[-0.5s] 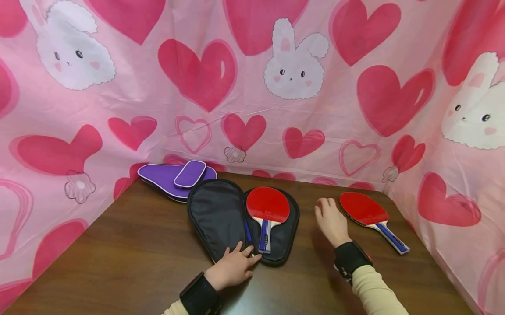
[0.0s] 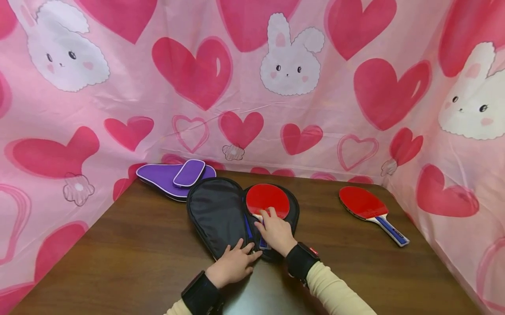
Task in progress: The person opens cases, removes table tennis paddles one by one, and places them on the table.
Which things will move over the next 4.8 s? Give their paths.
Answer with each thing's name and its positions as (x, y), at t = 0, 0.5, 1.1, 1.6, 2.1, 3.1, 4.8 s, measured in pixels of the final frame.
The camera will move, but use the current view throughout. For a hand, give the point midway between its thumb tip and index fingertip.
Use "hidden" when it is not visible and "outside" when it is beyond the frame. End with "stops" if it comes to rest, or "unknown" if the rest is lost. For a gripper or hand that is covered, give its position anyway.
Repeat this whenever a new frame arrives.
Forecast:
red table tennis paddle: (267, 207) (267, 206) (271, 204) (274, 194) (306, 194) (319, 201) (322, 202)
blue paddle case with black lining: (241, 219) (241, 219) (242, 219) (240, 219) (239, 223) (236, 226) (238, 228)
left hand: (254, 266) (254, 266) (255, 264) (255, 264) (252, 269) (249, 275) (190, 241)
right hand: (254, 221) (252, 227) (264, 218) (274, 210) (308, 209) (324, 216) (283, 231)

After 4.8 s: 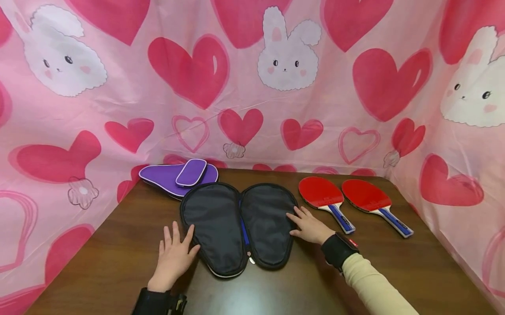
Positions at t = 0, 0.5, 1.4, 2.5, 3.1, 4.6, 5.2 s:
blue paddle case with black lining: (241, 226) (241, 223) (265, 217) (260, 223) (244, 229) (154, 236) (151, 236)
left hand: (194, 239) (196, 227) (272, 249) (254, 266) (231, 250) unknown
right hand: (285, 227) (285, 230) (281, 229) (282, 221) (268, 239) (155, 285) (147, 281)

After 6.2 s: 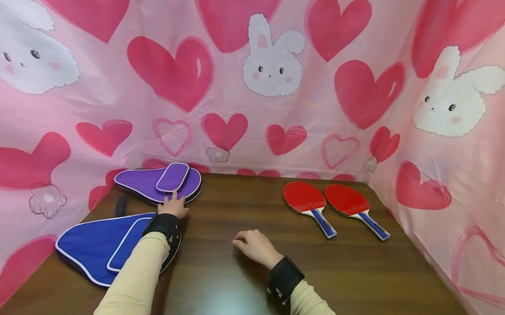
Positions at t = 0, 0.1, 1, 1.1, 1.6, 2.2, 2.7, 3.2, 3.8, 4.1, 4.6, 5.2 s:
purple paddle case: (162, 183) (162, 183) (187, 191) (192, 193) (209, 201) (219, 203) (233, 207) (245, 214) (248, 216) stops
right hand: (228, 246) (231, 242) (242, 233) (241, 229) (231, 221) (236, 224) (244, 234) (250, 246) (265, 232) (282, 237) (279, 242) (281, 248)

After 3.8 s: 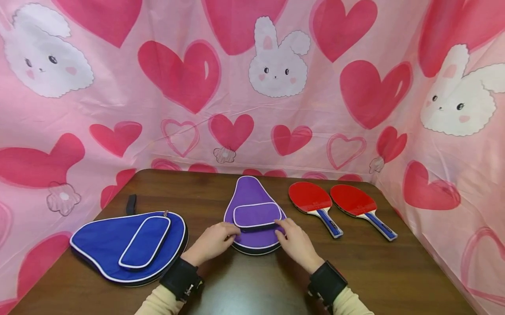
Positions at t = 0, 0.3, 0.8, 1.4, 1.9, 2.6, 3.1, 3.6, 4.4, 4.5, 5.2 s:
left hand: (235, 238) (245, 232) (246, 235) (245, 235) (246, 235) (247, 238) (253, 244) (256, 244) (256, 244) (256, 243) (240, 226)
right hand: (271, 231) (288, 236) (285, 241) (287, 247) (274, 259) (273, 257) (285, 246) (289, 241) (271, 259) unknown

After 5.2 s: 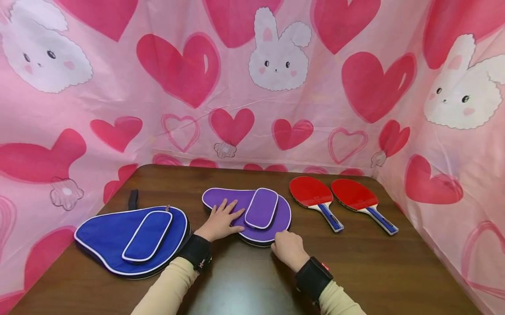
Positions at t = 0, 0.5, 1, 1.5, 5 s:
left hand: (240, 221) (243, 228) (244, 228) (243, 228) (240, 241)
right hand: (275, 249) (289, 234) (283, 243) (268, 251) (264, 236)

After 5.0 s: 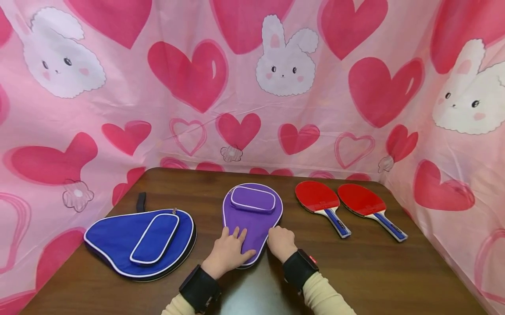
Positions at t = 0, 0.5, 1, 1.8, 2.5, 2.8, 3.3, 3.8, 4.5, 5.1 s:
left hand: (246, 244) (250, 250) (250, 250) (261, 258) (263, 261) (263, 262) (273, 265) stops
right hand: (270, 240) (273, 241) (269, 265) (294, 244) (297, 256) (295, 262) (305, 245) unknown

